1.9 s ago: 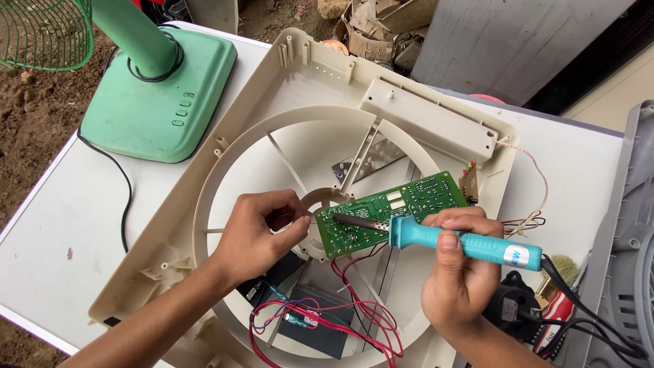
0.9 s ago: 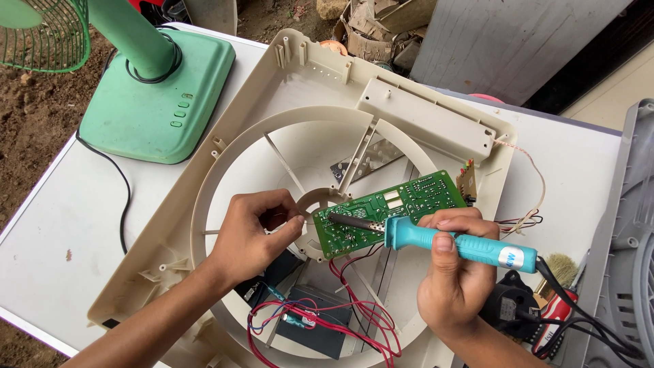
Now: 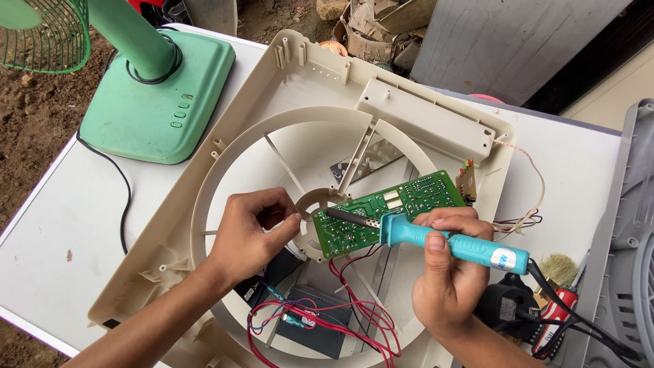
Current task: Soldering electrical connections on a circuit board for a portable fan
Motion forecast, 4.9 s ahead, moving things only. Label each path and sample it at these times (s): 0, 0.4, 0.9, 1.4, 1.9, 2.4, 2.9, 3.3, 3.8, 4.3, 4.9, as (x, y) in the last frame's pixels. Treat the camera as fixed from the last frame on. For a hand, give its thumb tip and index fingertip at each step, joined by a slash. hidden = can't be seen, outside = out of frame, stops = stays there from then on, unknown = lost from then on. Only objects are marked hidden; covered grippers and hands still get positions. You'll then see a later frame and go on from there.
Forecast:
turquoise soldering iron: (426, 237) (425, 237) (425, 236) (435, 231) (432, 233) (438, 230) (438, 230) (438, 231) (465, 217) (545, 189) outside
thin solder wire: (309, 213) (309, 212) (309, 212) (315, 210) (315, 210) (318, 208) (319, 209) (319, 209) (322, 207) hidden hidden
left hand: (294, 220)/(288, 231) (293, 219)/(288, 231) (294, 216)/(288, 228) (300, 217)/(294, 229) (302, 213)/(293, 227) (306, 215)/(299, 226) (308, 216)/(298, 226) (306, 218)/(298, 229) (312, 213)/(299, 226) (306, 196)/(302, 207) (322, 207)/(315, 208)
right hand: (437, 236)/(439, 227) (436, 236)/(438, 227) (435, 233)/(437, 227) (446, 228)/(449, 222) (443, 231)/(445, 224) (449, 227)/(451, 221) (448, 228)/(451, 221) (451, 227)/(453, 220) (480, 210)/(479, 207) (606, 169)/(574, 185) outside

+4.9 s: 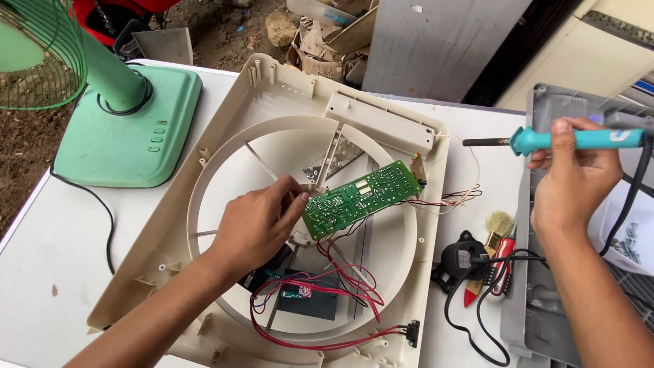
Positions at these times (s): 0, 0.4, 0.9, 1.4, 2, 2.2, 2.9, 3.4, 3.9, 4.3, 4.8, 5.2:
turquoise soldering iron: (552, 140) (501, 164) (450, 134) (405, 140) (420, 160) (422, 150) (451, 188) (439, 246) (454, 236) (482, 196) (452, 184) (465, 170)
long green circuit board: (361, 199) (370, 192) (353, 171) (332, 172) (334, 181) (333, 186) (318, 186) (299, 195) (295, 189) stops
small green circuit board with LEDs: (418, 169) (418, 169) (405, 164) (393, 159) (402, 178) (400, 172) (408, 201) (408, 239) (411, 236) (408, 207) (400, 227) (405, 199)
thin solder wire: hidden hidden hidden hidden hidden hidden hidden (374, 205) (398, 199) hidden hidden hidden
left hand: (304, 197)/(297, 201) (404, 204)/(357, 170) (366, 189)/(344, 163) (328, 194)/(324, 165) (324, 205)/(337, 169) (323, 209)/(340, 171) (318, 215)/(314, 172) (365, 200)/(360, 194) (386, 193)/(360, 208) (389, 200)/(371, 212) (375, 227)/(373, 219) (390, 161)/(381, 165)
right hand: (562, 120)/(564, 125) (487, 169)/(491, 162) (432, 175)/(439, 144) (390, 177)/(394, 149) (408, 199)/(414, 166) (421, 183)/(417, 161) (448, 211)/(440, 208) (454, 260)/(434, 261) (448, 261)/(448, 254) (455, 221)/(466, 210) (428, 218)/(442, 189) (440, 200)/(453, 178)

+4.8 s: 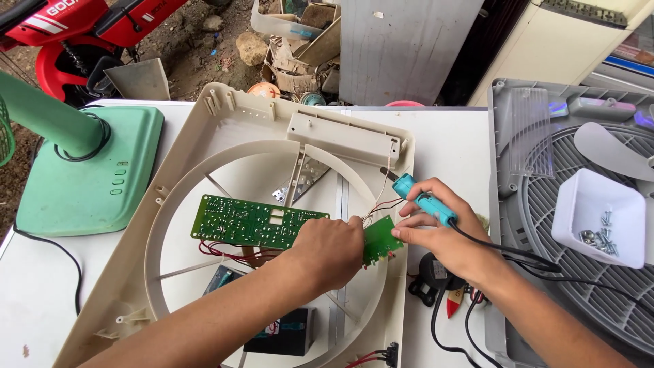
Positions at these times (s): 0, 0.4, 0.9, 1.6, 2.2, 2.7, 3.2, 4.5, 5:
turquoise soldering iron: (417, 195) (429, 179) (425, 181) (427, 181) (428, 182) (503, 185) (488, 179) (502, 205) (498, 208)
small green circuit board with LEDs: (378, 240) (381, 212) (379, 214) (385, 213) (386, 214) (391, 212) (388, 214) stops
left hand: (348, 246)/(347, 238) (352, 178)/(346, 183) (363, 186)/(353, 199) (364, 213)/(352, 226) (388, 208)/(383, 220) (384, 213)/(368, 227) (378, 217)/(385, 223) (376, 232)/(359, 238) (383, 224)/(375, 231)
right hand: (397, 233)/(409, 201) (409, 211)/(419, 188) (406, 221)/(414, 194) (406, 218)/(415, 193) (402, 220)/(418, 187) (522, 179)/(508, 178) (493, 162)/(480, 176) (506, 194)/(489, 200) (498, 195)/(484, 204)

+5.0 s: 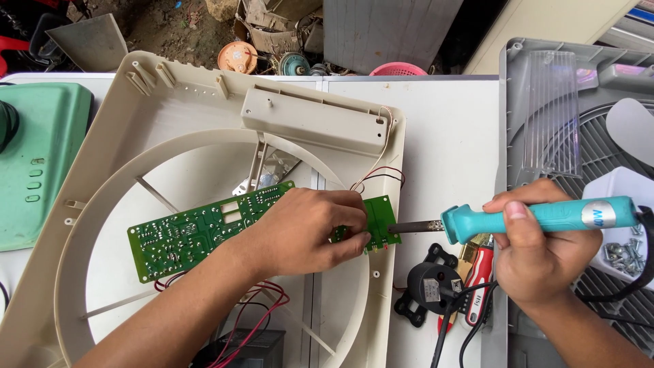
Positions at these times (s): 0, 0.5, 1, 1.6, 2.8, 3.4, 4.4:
turquoise soldering iron: (511, 220) (507, 216) (498, 215) (492, 215) (484, 212) (534, 198) (529, 216)
long green circuit board: (215, 231) (215, 231) (215, 231) (232, 234) (233, 196) stops
thin solder wire: hidden hidden hidden hidden hidden (358, 256) (389, 223)
left hand: (363, 239)/(355, 244) (336, 203)/(312, 214) (337, 197)/(319, 199) (302, 246)/(252, 191) (341, 218)/(331, 186) (327, 218)/(322, 238) (356, 238)/(368, 223)
right hand: (513, 204)/(492, 211) (512, 199)/(489, 208) (500, 200)/(480, 205) (492, 202)/(473, 205) (487, 198)/(472, 202) (556, 185)/(529, 192) (541, 207)/(524, 202)

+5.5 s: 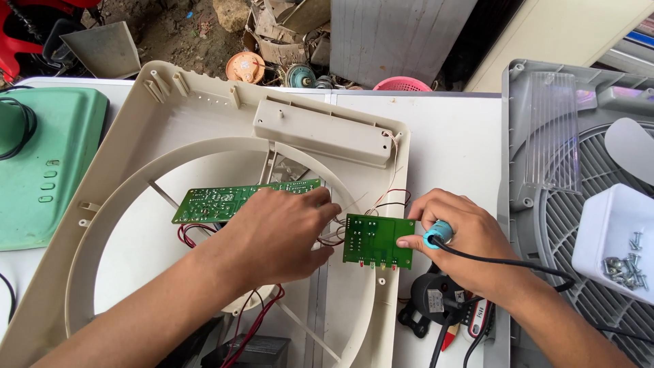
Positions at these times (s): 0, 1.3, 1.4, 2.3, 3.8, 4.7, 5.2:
turquoise soldering iron: (439, 233) (484, 220) (484, 216) (458, 221) (509, 228) (530, 254) (539, 311)
long green circuit board: (245, 200) (268, 193) (283, 200) (252, 229) (222, 223) stops
small green circuit board with LEDs: (379, 241) (394, 211) (395, 213) (386, 245) (380, 238) (377, 232) (375, 232)
left hand: (335, 251)/(322, 222) (242, 195)/(266, 186) (264, 179)/(259, 210) (242, 231)/(252, 224) (346, 228)/(335, 221) (332, 273)/(335, 281) (360, 263)/(335, 271)
right hand: (401, 243)/(436, 240) (426, 216)/(467, 236) (430, 217)/(467, 232) (416, 227)/(445, 238) (494, 213)/(480, 225) (536, 271)/(527, 242) (531, 305)/(541, 293)

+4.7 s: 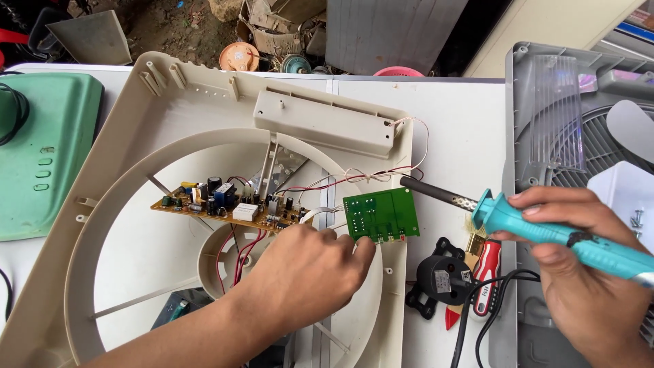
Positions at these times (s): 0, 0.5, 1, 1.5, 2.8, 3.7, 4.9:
turquoise soldering iron: (536, 228) (543, 285) (541, 284) (545, 250) (529, 244) (526, 259) (527, 263)
left hand: (337, 255)/(341, 263) (366, 245)/(340, 253) (360, 239)/(366, 237) (369, 237)/(343, 244) (376, 230)/(351, 236) (347, 220)/(350, 236) (361, 223)/(342, 236)
right hand: (544, 244)/(533, 217) (536, 280)/(544, 268) (534, 278)/(546, 269) (572, 254)/(564, 242) (536, 236)/(538, 233) (538, 251)/(532, 243) (526, 255)/(523, 243)

